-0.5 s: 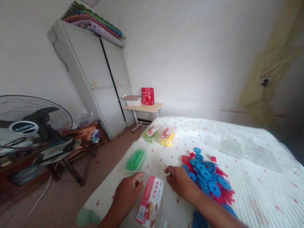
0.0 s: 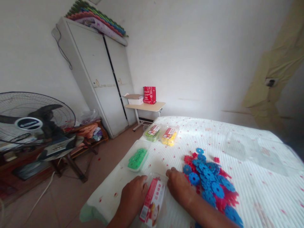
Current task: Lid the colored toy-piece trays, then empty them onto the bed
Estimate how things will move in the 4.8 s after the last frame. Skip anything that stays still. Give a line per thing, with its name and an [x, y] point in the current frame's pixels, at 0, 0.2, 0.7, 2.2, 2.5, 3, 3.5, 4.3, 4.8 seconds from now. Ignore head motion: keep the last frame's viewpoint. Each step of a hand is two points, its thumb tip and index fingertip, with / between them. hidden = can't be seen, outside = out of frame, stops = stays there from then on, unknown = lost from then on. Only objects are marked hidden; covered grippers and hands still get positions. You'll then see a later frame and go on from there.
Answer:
clear lid with red label: [152, 201] [152, 200] [153, 200] [157, 196] [177, 175] [201, 160] [199, 154] [175, 172] [154, 199]
clear lid with red label: [154, 208] [154, 208] [154, 208] [154, 208] [154, 208] [158, 201] [161, 189] [157, 201] hidden
left hand: [144, 183]/[147, 179] [145, 183]/[147, 179] [146, 182]/[149, 180] [143, 177]/[146, 188] [144, 199]/[144, 191] [141, 192]/[142, 194] [156, 203]/[160, 204] [152, 165]/[158, 164] [150, 177]/[151, 171]
right hand: [174, 180]/[168, 179] [174, 180]/[168, 179] [176, 181]/[169, 179] [179, 176]/[173, 172] [196, 162]/[193, 164] [223, 154]/[221, 152] [220, 151]/[221, 151] [202, 183]/[197, 183] unknown

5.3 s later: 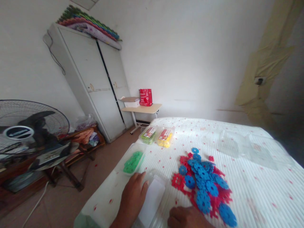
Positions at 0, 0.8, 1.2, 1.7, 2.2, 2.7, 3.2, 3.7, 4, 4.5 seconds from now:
clear lid with red label: [151, 200] [157, 176] [161, 163] stops
clear tray for green pieces: [133, 163] [133, 163] [133, 163] [133, 163] [134, 163] [146, 159] [193, 162] [201, 169] [202, 171] [201, 184]
plain clear lid: [133, 159] [133, 159] [133, 159] [133, 159] [133, 159] [145, 153] [193, 153] [202, 160] [202, 162] [215, 172]
bunch of green toy pieces: [133, 162] [133, 162] [133, 162] [133, 162] [134, 163] [148, 159] [194, 164] [202, 170] [201, 172] [201, 184]
left hand: [147, 183]/[147, 173] [163, 196]/[158, 170] [169, 181]/[161, 159] [164, 173]/[159, 156] [136, 170]/[128, 159] [142, 169]/[139, 154] [177, 151]/[171, 140] [186, 154]/[188, 154] [185, 155]/[187, 157] [187, 158]/[190, 157]
right hand: outside [178, 183]/[174, 176] [180, 185]/[176, 179] [183, 183]/[177, 177] [200, 177]/[191, 167] [222, 164]/[215, 149] [220, 163]/[215, 163] [225, 171]/[222, 174] [224, 173]/[223, 177] [232, 174]/[232, 177]

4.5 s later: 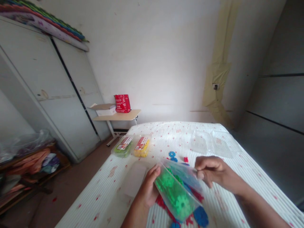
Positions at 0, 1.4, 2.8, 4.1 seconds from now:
clear tray for green pieces: [175, 193] [170, 183] [146, 166] [177, 133]
plain clear lid: [184, 178] [189, 165] [176, 170] [176, 179]
bunch of green toy pieces: [175, 194] [172, 186] [178, 181] [178, 181]
left hand: [161, 168]/[165, 165] [165, 152]/[170, 159] [134, 152]/[144, 145] [146, 158]/[149, 151]
right hand: [197, 177]/[199, 179] [205, 161]/[211, 162] [197, 188]/[193, 186] [185, 139]/[184, 138]

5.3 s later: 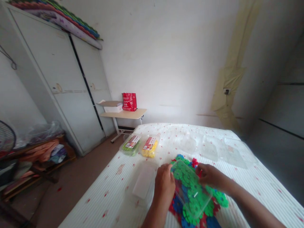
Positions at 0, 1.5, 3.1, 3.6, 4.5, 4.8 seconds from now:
clear lid with red label: [143, 182] [143, 182] [120, 191] [120, 192] stops
plain clear lid: [190, 189] [142, 182] [121, 189] [121, 190] [118, 192] [118, 192]
clear tray for yellow pieces: [150, 148] [150, 148] [150, 148] [151, 147] [164, 174] [170, 180]
clear lid with red label: [150, 143] [150, 143] [150, 143] [152, 142] [169, 168] [176, 172]
bunch of yellow toy pieces: [150, 151] [150, 151] [150, 151] [149, 150] [161, 176] [167, 180]
left hand: [173, 173]/[175, 165] [121, 192]/[129, 190] [112, 221]/[114, 187] [117, 221]/[113, 186] [160, 165]/[169, 162] [170, 175]/[167, 164]
right hand: [204, 182]/[199, 178] [159, 173]/[160, 176] [138, 177]/[137, 173] [151, 156]/[150, 155] [182, 193]/[179, 190] [182, 199]/[186, 200]

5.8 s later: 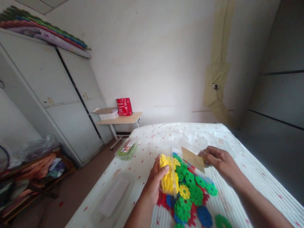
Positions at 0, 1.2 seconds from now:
clear tray for yellow pieces: [169, 175] [155, 161]
clear lid with red label: [193, 159] [183, 176]
bunch of yellow toy pieces: [169, 175] [167, 193]
left hand: [169, 165]/[165, 154] [144, 159]/[151, 153]
right hand: [202, 155]/[204, 161] [190, 217]/[187, 207]

